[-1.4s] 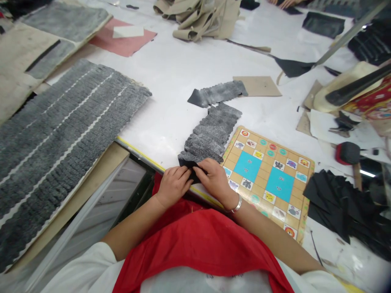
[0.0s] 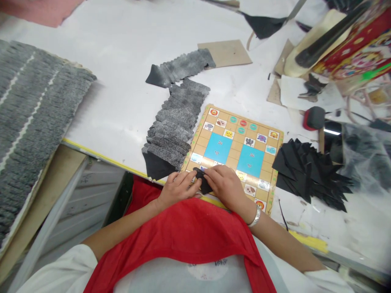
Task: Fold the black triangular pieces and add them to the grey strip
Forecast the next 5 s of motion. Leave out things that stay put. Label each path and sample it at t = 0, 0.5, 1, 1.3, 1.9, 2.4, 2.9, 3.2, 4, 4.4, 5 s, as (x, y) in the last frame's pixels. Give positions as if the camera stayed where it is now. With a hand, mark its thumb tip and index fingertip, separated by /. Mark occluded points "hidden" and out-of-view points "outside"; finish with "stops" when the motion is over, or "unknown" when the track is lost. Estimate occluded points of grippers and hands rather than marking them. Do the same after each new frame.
black triangular piece: (203, 181) (202, 183) (201, 182) (205, 182) (212, 186) (210, 184) (209, 184) (211, 184) hidden hidden hidden
black triangular piece: (158, 167) (158, 167) (158, 167) (158, 167) (158, 167) (158, 167) (158, 167) (158, 167) (158, 167) (154, 167) (227, 136)
left hand: (202, 193)/(200, 181) (199, 188)/(197, 172) (201, 191)/(197, 174) (205, 192)/(202, 180) (212, 198)/(210, 177) (215, 207)/(222, 185) (216, 205)/(218, 181) (215, 205)/(217, 181) (152, 176)/(154, 170) (144, 171)/(150, 166) (147, 170)/(148, 163)
right hand: (206, 177)/(204, 173) (206, 183)/(199, 174) (204, 183)/(199, 174) (214, 187)/(206, 179) (226, 193)/(219, 184) (238, 198)/(229, 188) (231, 202)/(223, 188) (235, 199)/(226, 187) (275, 176)/(286, 180) (160, 176)/(161, 170) (225, 153)/(223, 149)

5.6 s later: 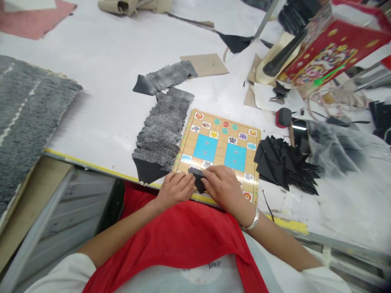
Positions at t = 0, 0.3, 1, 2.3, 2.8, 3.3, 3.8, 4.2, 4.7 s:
black triangular piece: (199, 179) (199, 179) (198, 182) (207, 185) (203, 182) (204, 182) (207, 187) (204, 185) hidden
left hand: (194, 187)/(196, 179) (195, 188)/(195, 178) (196, 186)/(193, 171) (207, 197)/(205, 176) (206, 195)/(214, 182) (211, 206)/(216, 184) (202, 200)/(203, 175) (195, 198)/(192, 177) (140, 176)/(143, 174)
right hand: (204, 181)/(203, 175) (199, 175)/(203, 173) (200, 183)/(196, 174) (223, 193)/(216, 184) (225, 195)/(217, 186) (230, 195)/(222, 184) (234, 198)/(227, 188) (217, 181)/(218, 183) (164, 172)/(163, 169)

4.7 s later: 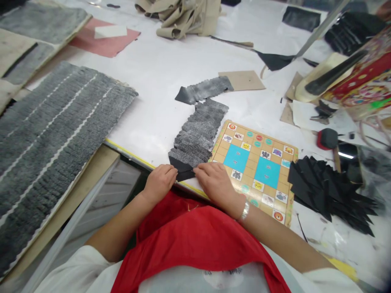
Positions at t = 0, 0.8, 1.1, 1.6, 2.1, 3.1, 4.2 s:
black triangular piece: (184, 171) (230, 168) (228, 184) (227, 185) (225, 185) (226, 187) (228, 187)
left hand: (176, 174)/(177, 173) (189, 181)/(186, 168) (220, 191)/(224, 181) (226, 192)/(226, 180) (225, 188)/(224, 180) (224, 183)/(223, 173) (226, 187)/(229, 177)
right hand: (200, 174)/(198, 171) (242, 177)/(238, 173) (235, 193)/(235, 186) (229, 178)/(231, 178) (232, 181)/(226, 177) (232, 184)/(225, 178) (240, 190)/(234, 182)

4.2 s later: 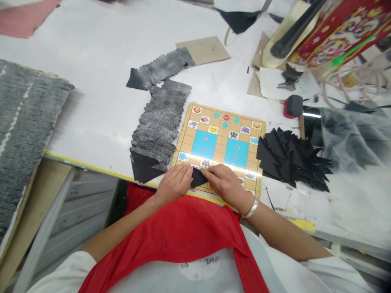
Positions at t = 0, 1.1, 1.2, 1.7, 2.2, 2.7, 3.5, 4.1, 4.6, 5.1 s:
black triangular piece: (198, 177) (200, 174) (202, 175) (202, 175) (202, 175) (204, 178) (201, 182) (278, 145) hidden hidden
black triangular piece: (144, 168) (144, 168) (144, 168) (144, 168) (144, 168) (144, 168) (144, 168) (144, 168) (136, 164) (139, 154)
left hand: (192, 179)/(194, 167) (200, 184)/(210, 173) (200, 183)/(210, 173) (202, 186)/(211, 176) (202, 186)/(212, 177) (200, 186)/(205, 172) (197, 195)/(196, 172) (164, 193)/(163, 182) (137, 182)/(139, 178) (142, 176)/(140, 176)
right hand: (207, 178)/(201, 171) (217, 185)/(211, 179) (219, 185)/(213, 178) (227, 183)/(220, 177) (222, 189)/(214, 180) (212, 193)/(211, 179) (214, 191)/(214, 181) (273, 154)/(277, 150) (136, 175)/(139, 173) (142, 146)/(143, 150)

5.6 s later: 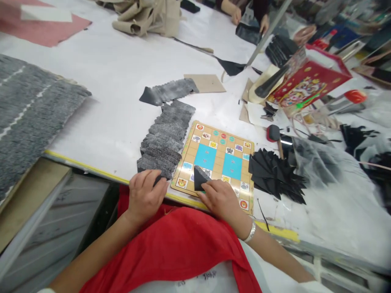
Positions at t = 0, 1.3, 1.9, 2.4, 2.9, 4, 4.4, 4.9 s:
black triangular piece: (201, 178) (201, 180) (201, 183) (200, 181) (205, 182) (211, 185) (209, 185) (205, 184)
left hand: (167, 185)/(167, 181) (203, 186)/(200, 175) (201, 185)/(200, 171) (203, 185)/(196, 170) (205, 186)/(203, 172) (217, 204)/(214, 180) (215, 206)/(218, 185) (217, 210)/(220, 185)
right hand: (200, 192)/(203, 190) (206, 178)/(201, 172) (204, 181)/(200, 175) (203, 181)/(199, 174) (214, 187)/(209, 179) (220, 194)/(216, 184) (227, 197)/(222, 188) (227, 199)/(221, 189)

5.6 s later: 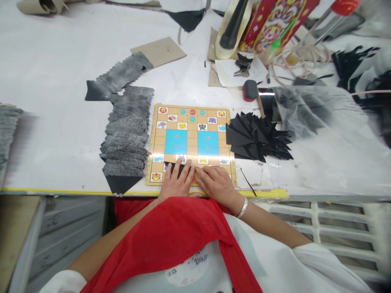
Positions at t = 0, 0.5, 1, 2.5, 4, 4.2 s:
black triangular piece: (122, 184) (122, 184) (122, 184) (122, 181) (182, 162) (182, 165)
left hand: (200, 191)/(196, 167) (198, 190)/(190, 165) (186, 191)/(178, 167) (104, 199)/(105, 192) (175, 170)/(178, 164) (175, 173)/(177, 167)
right hand: (200, 180)/(197, 169) (193, 182)/(192, 168) (185, 182)/(186, 167) (120, 191)/(122, 185) (179, 157)/(183, 153) (179, 158)/(182, 157)

